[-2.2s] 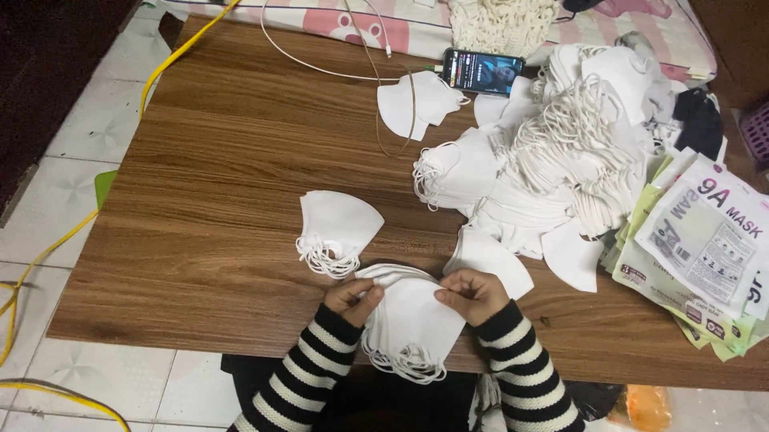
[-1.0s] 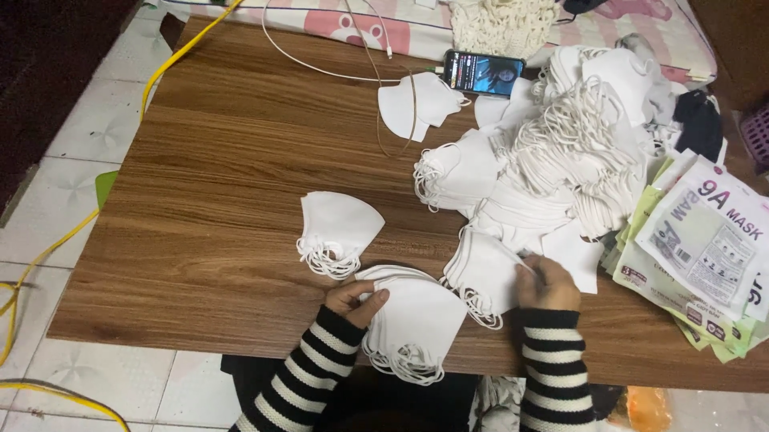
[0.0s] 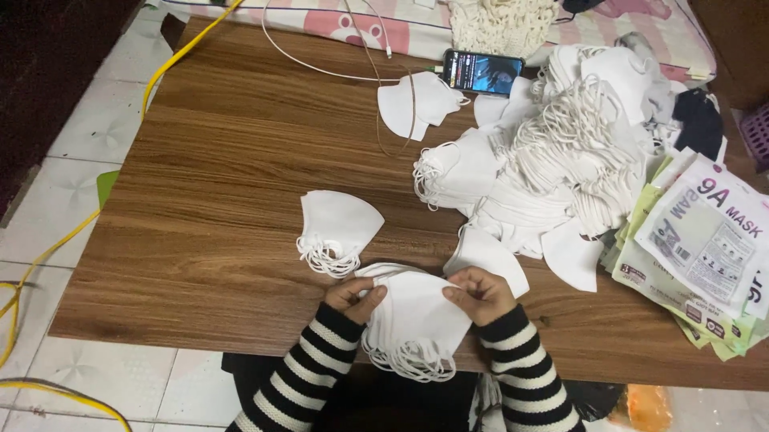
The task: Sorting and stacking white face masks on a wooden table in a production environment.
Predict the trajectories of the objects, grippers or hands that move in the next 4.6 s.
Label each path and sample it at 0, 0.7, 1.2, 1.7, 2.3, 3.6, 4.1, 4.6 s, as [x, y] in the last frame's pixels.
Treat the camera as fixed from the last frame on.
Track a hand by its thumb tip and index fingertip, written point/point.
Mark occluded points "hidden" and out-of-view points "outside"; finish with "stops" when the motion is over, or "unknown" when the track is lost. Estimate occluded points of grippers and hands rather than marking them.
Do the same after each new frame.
white face mask: [488, 257] [488, 257] [485, 265] [511, 253] [419, 315] hidden hidden hidden
white face mask: hidden hidden hidden hidden [487, 256] [491, 265] [454, 312] [423, 318]
right hand: [444, 291]/[448, 283] [436, 294]/[441, 283] [506, 270]/[521, 263] [546, 265]/[553, 265] [443, 298]/[445, 291] [523, 263]/[527, 256] [474, 292]/[476, 280] [444, 298]/[445, 294]

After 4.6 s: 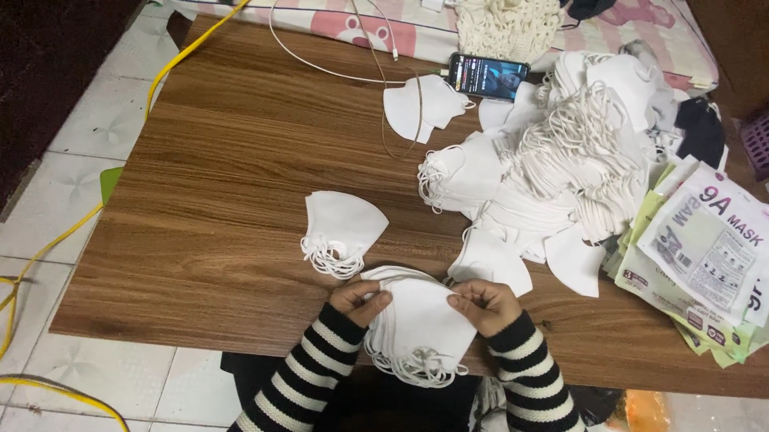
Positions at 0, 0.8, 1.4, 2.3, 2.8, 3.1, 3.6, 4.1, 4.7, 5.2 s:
thick stack of white masks: [416, 326] [419, 324] [418, 323] [416, 327] [419, 324] [419, 324] [403, 326] [418, 328] [431, 335] [271, 296]
stack of white masks: hidden hidden hidden hidden hidden hidden hidden hidden [394, 282] [389, 302]
white face mask: [491, 259] [490, 265] [504, 257] [426, 318] hidden hidden hidden hidden hidden hidden
white face mask: hidden hidden hidden [487, 261] [487, 261] [487, 264] [461, 314] [428, 317] hidden hidden
left hand: [388, 295]/[385, 288] [392, 300]/[388, 291] [389, 300]/[387, 289] [396, 299]/[387, 289] [391, 297]/[383, 293] [393, 297]/[386, 292] [393, 296]/[386, 292] [397, 297]/[389, 287] [405, 318]/[400, 305] [294, 266]/[290, 253]
right hand: [447, 300]/[448, 296] [507, 275]/[527, 258] [535, 267]/[537, 262] [444, 302]/[447, 303] [499, 265]/[519, 255] [509, 266]/[519, 263] [476, 297]/[479, 291] [445, 299]/[450, 296] [505, 284]/[510, 272] [390, 301]/[408, 256]

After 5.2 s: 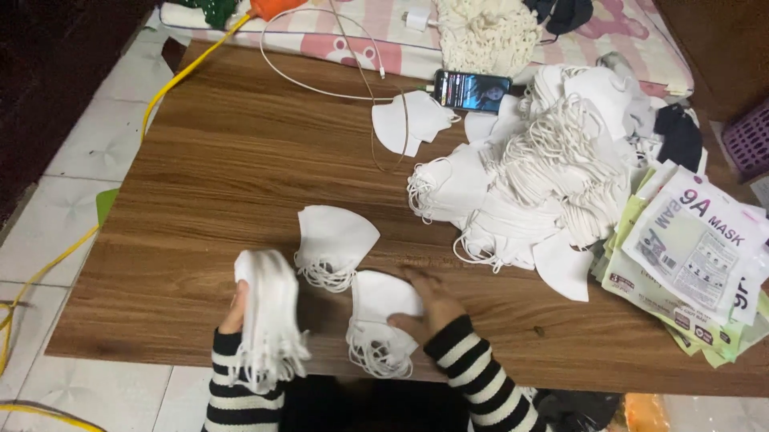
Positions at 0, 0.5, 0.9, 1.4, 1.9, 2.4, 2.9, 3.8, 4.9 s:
thick stack of white masks: [268, 314] [279, 308] [295, 321] [304, 319] [313, 302] [380, 230] [420, 181] [418, 203] [434, 214]
stack of white masks: [384, 317] [469, 306] [497, 302] [499, 225] stops
small stack of white masks: [333, 245] [333, 245] [333, 245] [338, 246] [355, 252] [533, 247] [530, 205] [503, 216] [547, 214]
left hand: [290, 283]/[286, 270] [290, 271]/[287, 258] [270, 322]/[269, 306] [246, 352]/[247, 333] [289, 253]/[289, 246] [339, 201]/[328, 202] [377, 179]/[363, 166] [377, 216]/[381, 203] [392, 236]/[402, 227]
right hand: [386, 315]/[402, 269] [477, 309]/[484, 277] [490, 283]/[498, 248] [342, 231]/[365, 204] [352, 244]/[366, 221] [525, 246]/[541, 223] [528, 213]/[547, 196] [485, 241]/[505, 217] [525, 250]/[530, 237]

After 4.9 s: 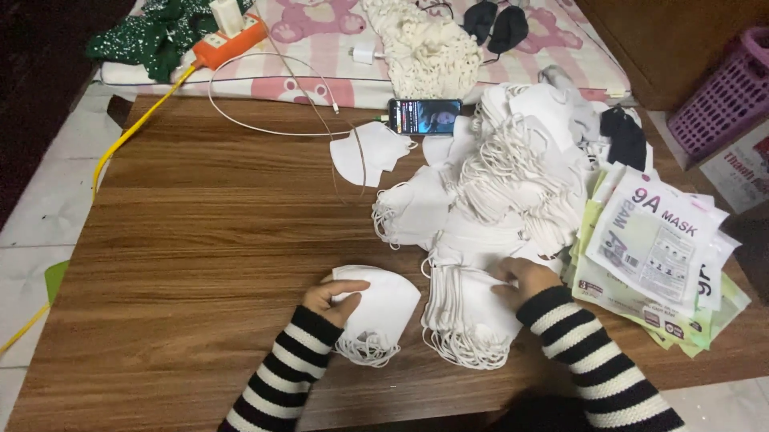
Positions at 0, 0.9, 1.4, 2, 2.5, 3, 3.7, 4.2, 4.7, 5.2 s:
thick stack of white masks: [376, 310] [360, 288] stops
thin bunch of white masks: [488, 305] [434, 329] [374, 295] [375, 287] [434, 335] [429, 330] [392, 299] [392, 302] [437, 335] [439, 338]
white face mask: hidden hidden [489, 312] [481, 319] [441, 335] [434, 329] hidden hidden hidden hidden
white face mask: hidden hidden hidden hidden hidden hidden [482, 312] [485, 307] [443, 334] [444, 338]
left hand: [358, 295]/[366, 284] [387, 294]/[388, 287] [349, 272]/[347, 274] [359, 279]/[359, 272] [413, 309]/[417, 303] [406, 311]/[417, 304] [357, 277]/[360, 271] [369, 283]/[363, 285] [411, 309]/[413, 301] [420, 315]/[421, 306]
right hand: [495, 288]/[499, 274] [432, 305]/[429, 293] [481, 295]/[489, 268] [485, 297]/[483, 288] [445, 313]/[445, 303] [445, 313]/[445, 306] [483, 292]/[489, 275] [490, 279]/[493, 269] [443, 324]/[445, 311] [438, 318]/[442, 308]

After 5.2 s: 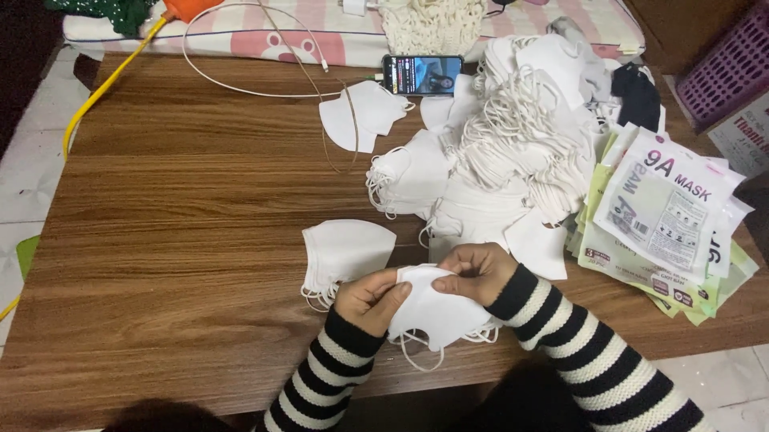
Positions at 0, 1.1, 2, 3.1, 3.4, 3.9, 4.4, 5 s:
thin bunch of white masks: [435, 307] [393, 278] [392, 278] [419, 303] [393, 282] [389, 281] [407, 301] [432, 307]
white face mask: hidden [478, 281] [480, 280] [427, 301] hidden hidden hidden hidden
white face mask: hidden hidden hidden hidden [477, 276] [478, 280] [450, 305] [437, 307]
left hand: [414, 284]/[415, 274] [363, 258]/[362, 250] [368, 257]/[368, 255] [402, 284]/[408, 270] [346, 258]/[345, 244] [346, 254]/[347, 243] [389, 270]/[391, 256] [416, 290]/[413, 267]
right hand: [434, 287]/[438, 277] [484, 256]/[483, 247] [477, 267]/[486, 257] [431, 287]/[435, 278] [469, 265]/[479, 237] [478, 259]/[483, 244] [448, 285]/[449, 275] [427, 282]/[434, 277]

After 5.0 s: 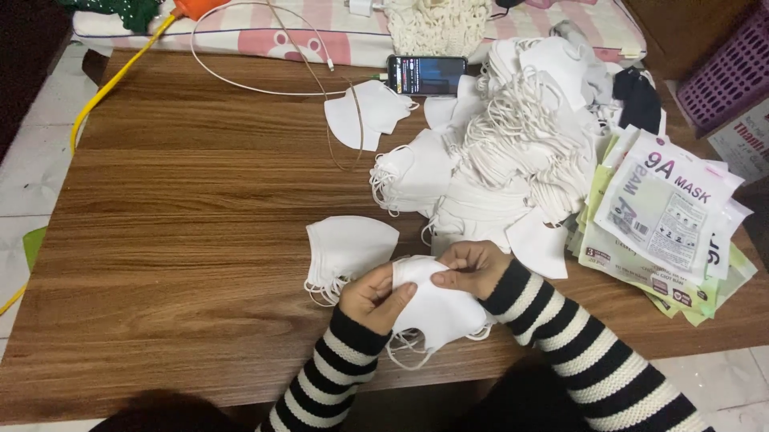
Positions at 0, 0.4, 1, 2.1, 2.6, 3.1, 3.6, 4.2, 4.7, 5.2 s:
thin bunch of white masks: [435, 302] [401, 280] [397, 280] [405, 284] [427, 307] [418, 298] [404, 287] [401, 285] [392, 276] [407, 300]
white face mask: hidden [477, 277] [480, 279] [479, 299] [437, 306] hidden hidden hidden hidden hidden
white face mask: hidden hidden hidden hidden hidden hidden [480, 280] [478, 277] [480, 252] [441, 298]
left hand: [419, 284]/[417, 262] [373, 258]/[370, 241] [373, 251]/[365, 239] [383, 264]/[382, 246] [398, 269]/[404, 256] [397, 269]/[404, 258] [374, 253]/[373, 246] [374, 251]/[367, 243] [365, 251]/[362, 240] [397, 265]/[395, 249]
right hand: [430, 278]/[436, 274] [470, 264]/[482, 238] [472, 266]/[480, 243] [480, 275]/[477, 253] [432, 284]/[436, 271] [448, 260]/[448, 247] [477, 262]/[484, 244] [470, 272]/[478, 248] [490, 227]/[498, 215] [438, 275]/[443, 266]

